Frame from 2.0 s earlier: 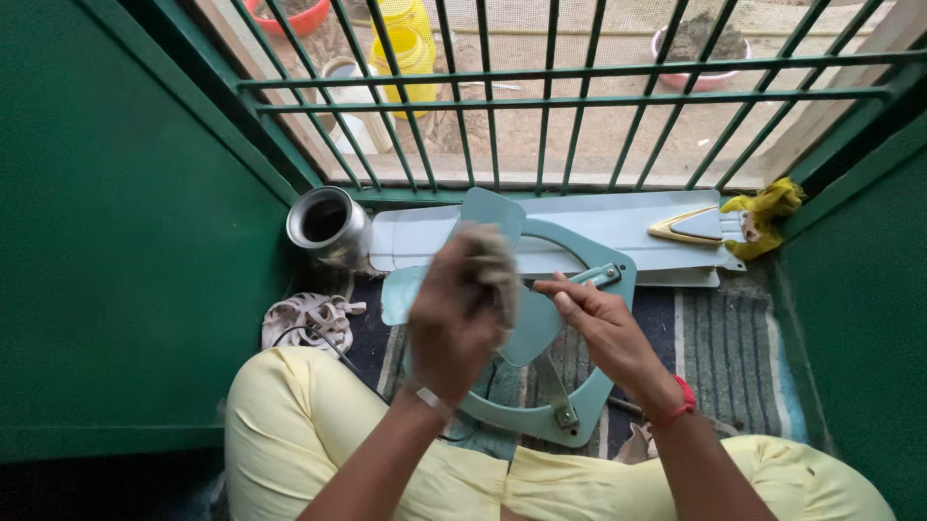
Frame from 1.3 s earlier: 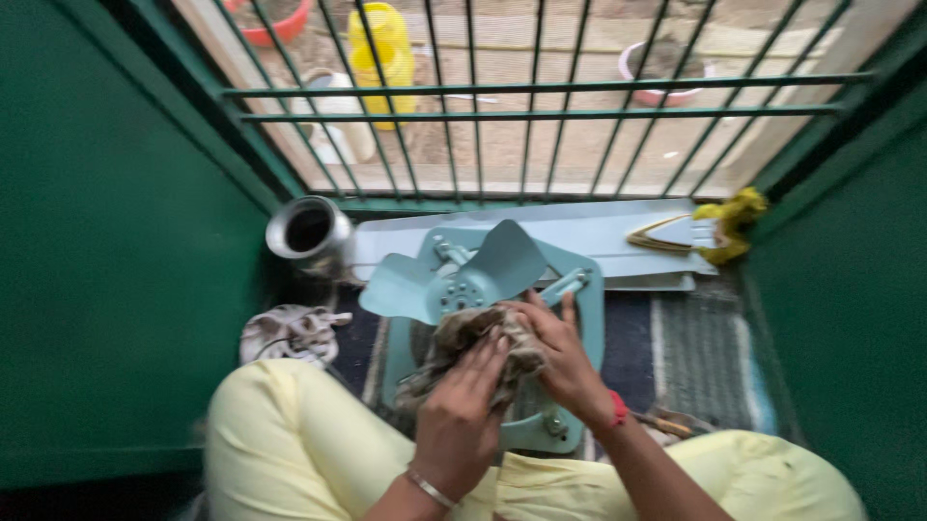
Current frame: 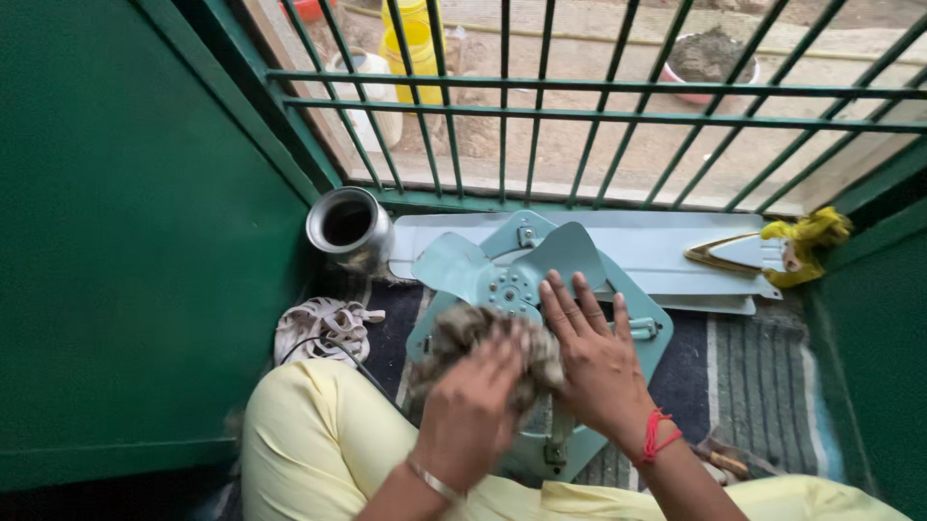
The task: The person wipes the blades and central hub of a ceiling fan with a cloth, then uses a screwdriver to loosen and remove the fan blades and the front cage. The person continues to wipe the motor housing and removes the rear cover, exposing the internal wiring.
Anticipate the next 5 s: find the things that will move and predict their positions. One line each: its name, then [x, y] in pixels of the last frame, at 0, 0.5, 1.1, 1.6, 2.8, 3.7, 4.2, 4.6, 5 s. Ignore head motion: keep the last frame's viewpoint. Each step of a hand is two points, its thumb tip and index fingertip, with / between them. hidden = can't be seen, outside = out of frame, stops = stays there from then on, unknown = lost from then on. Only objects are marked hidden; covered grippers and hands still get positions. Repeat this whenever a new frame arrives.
light blue metal fan with frame: [529, 321] [524, 319] [523, 321] [506, 311] [514, 310] [509, 309] [495, 308] [504, 312] [509, 317]
grey-brown cleaning cloth: [481, 355] [500, 403] [323, 315] [323, 315] [323, 315] [387, 341] [472, 289] [479, 246] [401, 192]
left hand: [507, 399]/[519, 343] [480, 395]/[503, 363] [409, 251]/[394, 225] [470, 249]/[440, 202] [315, 205]/[309, 214] [397, 326]/[391, 311] [467, 268]/[476, 244] [478, 237]/[464, 204] [413, 188]/[389, 162]
right hand: [544, 370]/[543, 281] [558, 347]/[541, 283] [501, 320]/[518, 281] [451, 324]/[490, 251] [462, 321]/[495, 251] [452, 316]/[483, 241] [450, 307]/[506, 225] [463, 311]/[526, 240] [471, 309]/[519, 237]

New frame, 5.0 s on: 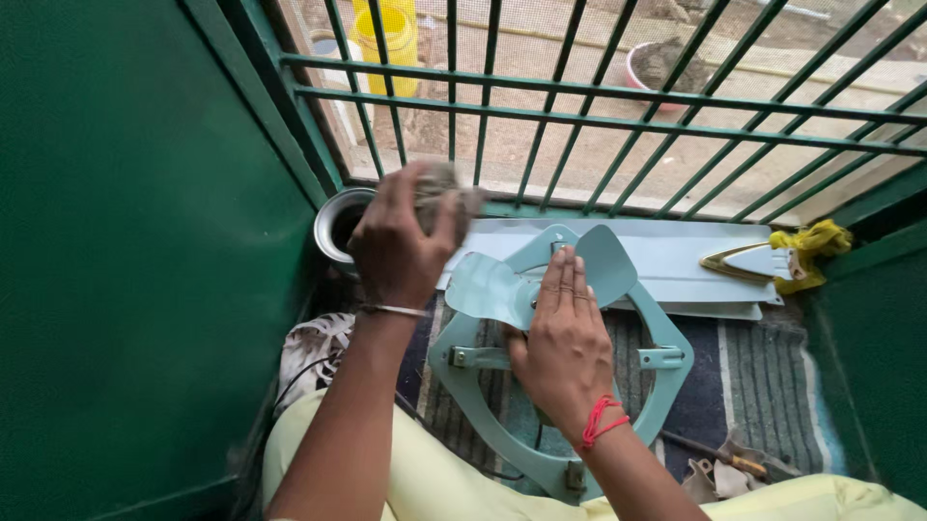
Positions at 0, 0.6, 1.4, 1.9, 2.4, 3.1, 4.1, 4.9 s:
light blue metal fan with frame: [555, 333] [554, 329] [554, 329] [557, 332] [560, 327] [571, 333] [572, 347] [571, 344]
grey-brown cleaning cloth: [439, 200] [511, 262] [500, 277] [450, 219] [507, 279] [491, 319] [485, 339] [479, 338]
left hand: [450, 195]/[423, 166] [509, 242]/[504, 227] [510, 296]/[488, 222] [458, 243]/[452, 187] [514, 294]/[527, 262] [493, 326]/[507, 290] [497, 370]/[515, 326] [479, 383]/[519, 348]
right hand: [509, 324]/[567, 248] [515, 334]/[575, 249] [523, 335]/[573, 248] [528, 335]/[574, 249] [532, 333]/[571, 248] [528, 340]/[588, 244] [543, 324]/[576, 259] [528, 330]/[573, 258]

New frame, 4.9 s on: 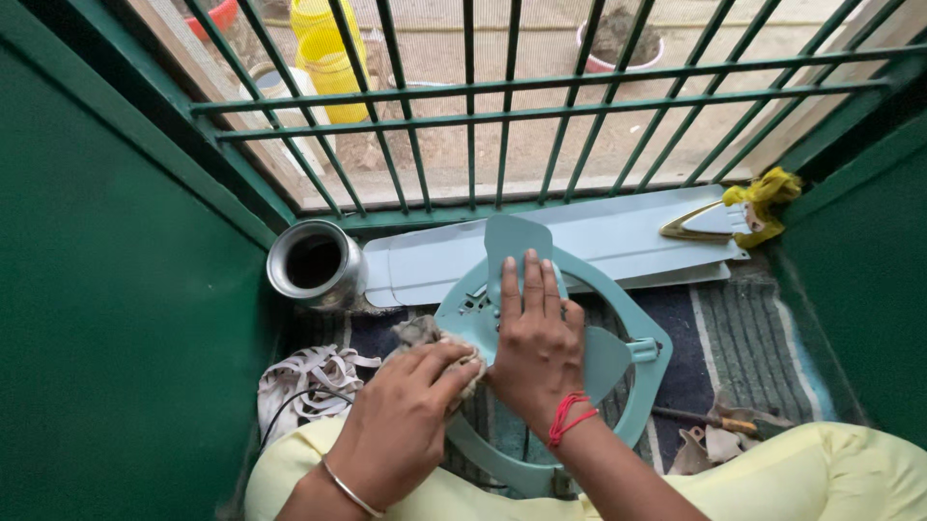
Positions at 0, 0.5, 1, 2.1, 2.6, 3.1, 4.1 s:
grey-brown cleaning cloth: [439, 355] [396, 330] [396, 332] [397, 345] [382, 377] [380, 281] [486, 293]
left hand: [438, 402]/[473, 360] [469, 332]/[470, 303] [472, 327]/[469, 309] [469, 338]/[466, 317] [456, 368]/[461, 335] [398, 286]/[390, 241] [458, 289]/[434, 261]
right hand: [486, 338]/[515, 259] [489, 346]/[515, 258] [490, 316]/[521, 257] [485, 318]/[517, 254] [491, 337]/[517, 264] [493, 330]/[511, 251] [507, 318]/[481, 273]

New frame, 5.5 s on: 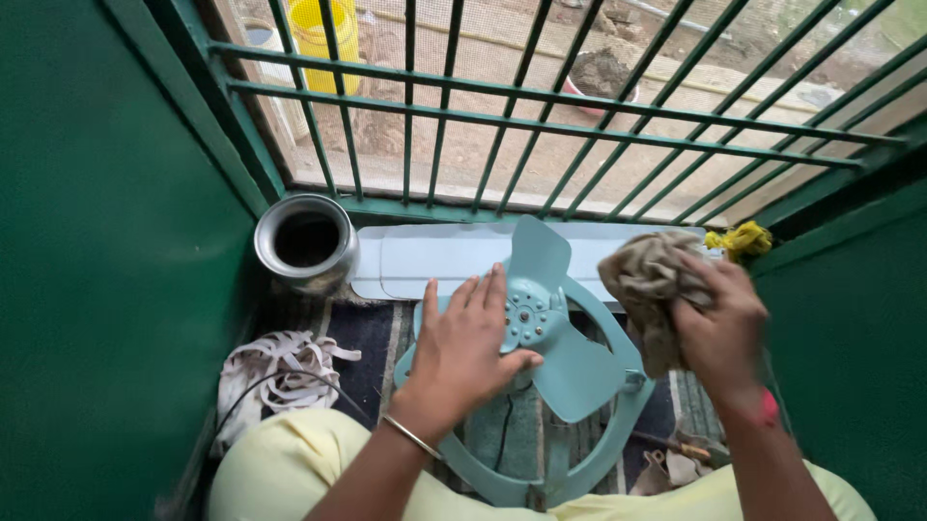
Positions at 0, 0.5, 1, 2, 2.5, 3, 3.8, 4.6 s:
light blue metal fan with frame: [527, 344] [522, 347] [517, 348] [520, 352] [517, 350] [522, 346] [528, 352] [563, 362]
grey-brown cleaning cloth: [655, 289] [604, 333] [602, 323] [574, 336] [601, 366] [648, 405] [686, 409] [563, 421]
left hand: [538, 361]/[495, 266] [480, 316]/[471, 284] [476, 317]/[470, 292] [476, 324]/[470, 296] [479, 324]/[475, 294] [480, 322]/[472, 296] [483, 323]/[473, 297] [565, 401]/[578, 345]
right hand: [678, 291]/[677, 251] [538, 349]/[516, 298] [538, 340]/[512, 308] [512, 342]/[495, 278] [570, 385]/[537, 338] [616, 429]/[634, 368] [669, 417]/[647, 383] [641, 358]/[648, 321]

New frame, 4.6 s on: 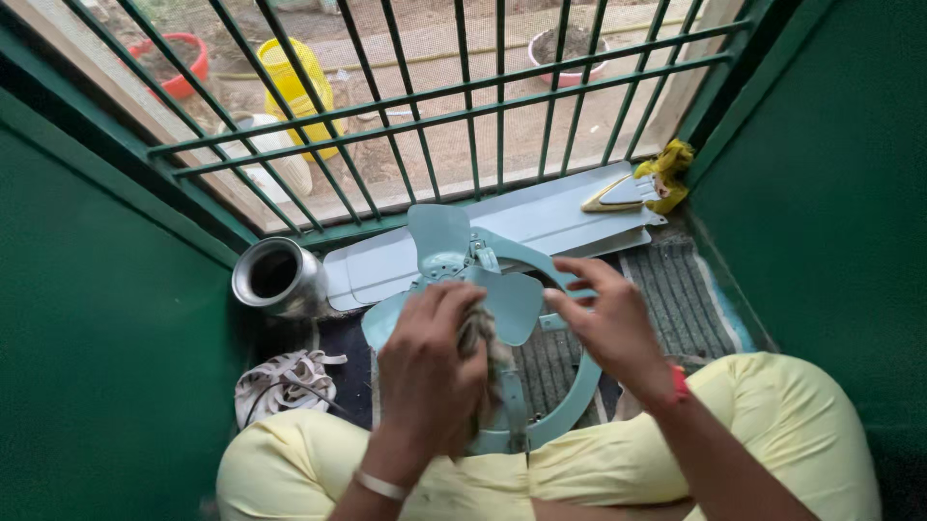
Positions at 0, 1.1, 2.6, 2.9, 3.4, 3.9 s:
grey-brown cleaning cloth: [478, 362] [483, 334] [489, 335] [488, 336] [468, 337] [506, 431]
left hand: [477, 344]/[476, 293] [506, 325]/[482, 255] [495, 338]/[484, 255] [492, 340]/[486, 255] [469, 332]/[487, 267] [540, 403]/[522, 349]
right hand: [546, 291]/[553, 257] [509, 274]/[517, 272] [521, 277]/[520, 269] [517, 286]/[520, 273] [658, 327]/[652, 318] [661, 373]/[648, 366]

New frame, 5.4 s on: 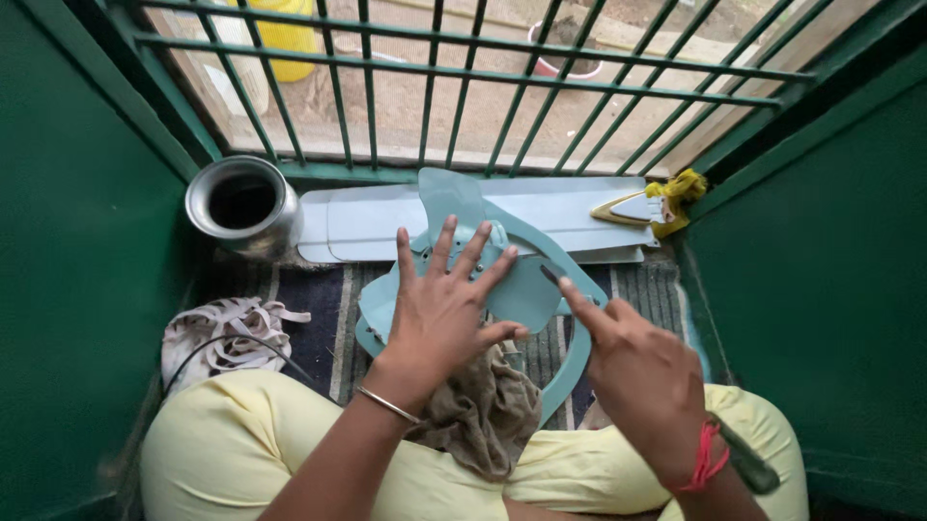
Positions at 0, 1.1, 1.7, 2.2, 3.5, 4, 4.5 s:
green-handled screwdriver: [678, 394] [546, 361] [530, 357] [531, 353] [529, 352] [527, 366] [525, 352]
left hand: [524, 330]/[517, 241] [512, 278]/[509, 220] [509, 275]/[507, 217] [509, 276]/[505, 219] [505, 277]/[501, 218] [504, 276]/[499, 217] [499, 280]/[499, 224]
right hand: [585, 331]/[559, 274] [526, 292]/[521, 254] [523, 286]/[520, 252] [523, 278]/[520, 245] stops

